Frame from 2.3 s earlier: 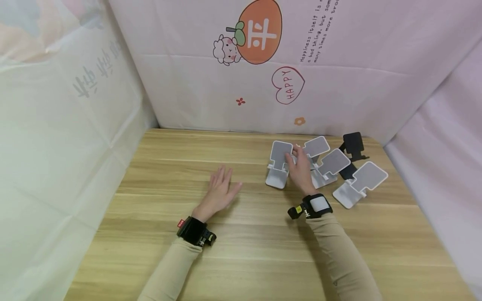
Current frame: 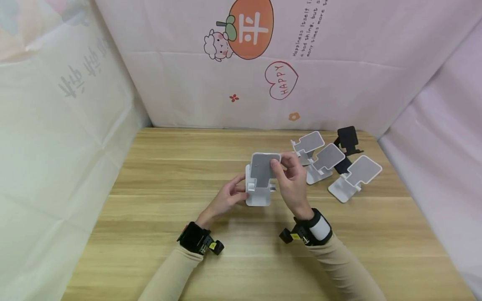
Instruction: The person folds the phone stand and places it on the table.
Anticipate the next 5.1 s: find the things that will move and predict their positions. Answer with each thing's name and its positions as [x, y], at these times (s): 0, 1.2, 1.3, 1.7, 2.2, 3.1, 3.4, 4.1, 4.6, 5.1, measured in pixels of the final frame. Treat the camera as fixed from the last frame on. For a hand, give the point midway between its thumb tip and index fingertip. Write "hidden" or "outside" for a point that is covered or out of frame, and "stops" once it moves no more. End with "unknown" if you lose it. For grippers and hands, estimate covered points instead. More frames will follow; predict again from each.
right hand: [279, 160] [269, 165] [269, 166] stops

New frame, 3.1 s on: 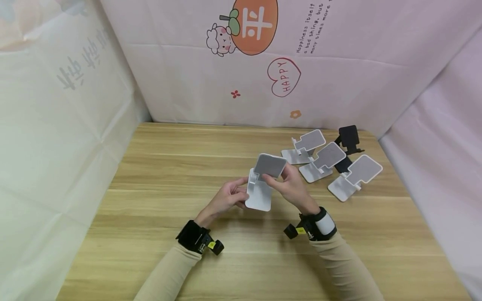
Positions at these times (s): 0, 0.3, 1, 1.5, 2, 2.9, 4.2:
white folding phone stand with grey pad: [262, 181] [262, 182] [262, 184] [261, 185] [261, 184] [253, 180] [245, 176]
left hand: [256, 187] [256, 187] [257, 188] [257, 188] [256, 187] [248, 185] [241, 177]
right hand: [269, 169] [269, 169] [270, 168] [269, 168] [269, 167] [271, 163] [250, 186]

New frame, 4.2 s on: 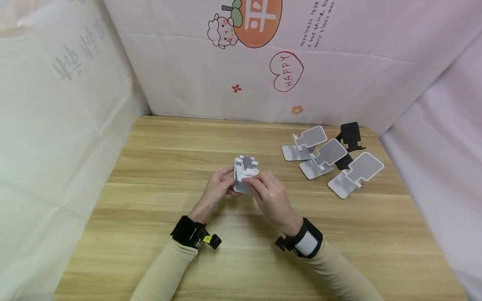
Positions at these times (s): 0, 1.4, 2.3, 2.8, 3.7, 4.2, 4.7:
right hand: [250, 182] [247, 189] [262, 174] [263, 170] [263, 173] stops

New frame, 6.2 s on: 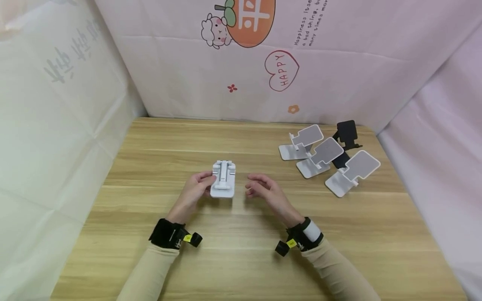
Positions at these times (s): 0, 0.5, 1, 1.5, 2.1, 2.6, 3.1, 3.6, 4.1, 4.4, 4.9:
white folding phone stand with grey pad: [223, 179] [200, 177] [194, 179] [192, 179] stops
left hand: [220, 175] [196, 174] [190, 174] [190, 175] [188, 179] [186, 176] [187, 167] [195, 165] [207, 169] [210, 169] [213, 172]
right hand: [255, 179] [257, 179] [259, 178] [259, 178] [259, 180] [260, 178] [295, 156] [326, 146] [338, 147] [334, 149] [332, 148]

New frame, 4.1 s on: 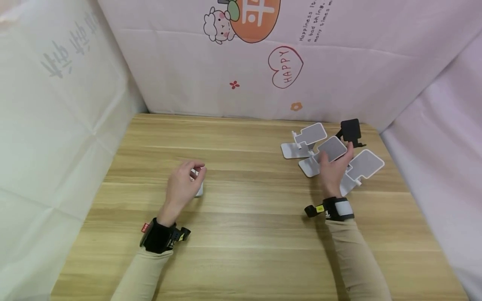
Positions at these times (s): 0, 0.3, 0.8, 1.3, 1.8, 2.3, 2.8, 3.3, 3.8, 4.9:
white folding phone stand with grey pad: [322, 156] [323, 157] [322, 157] [321, 157] [317, 157] [303, 157] [286, 161] [270, 170] [260, 178] [258, 181]
left hand: [209, 168] [211, 168] [215, 170] [217, 172] [222, 174] [226, 174] [230, 174] [241, 180] [250, 182] [253, 185]
right hand: [342, 146] [337, 148] [336, 148] [335, 148] [333, 147] [317, 145] [298, 146] [280, 154] [268, 162] [265, 165]

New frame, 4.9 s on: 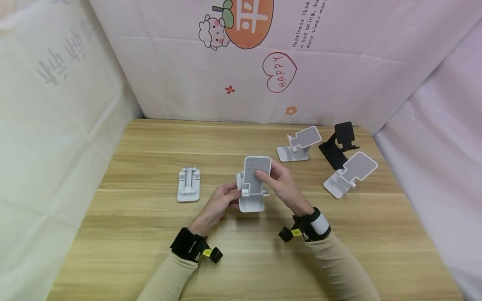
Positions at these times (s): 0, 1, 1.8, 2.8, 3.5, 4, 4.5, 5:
white folding phone stand with grey pad: [254, 184] [254, 185] [254, 187] [253, 189] [253, 190] [252, 190] [245, 186] [243, 186]

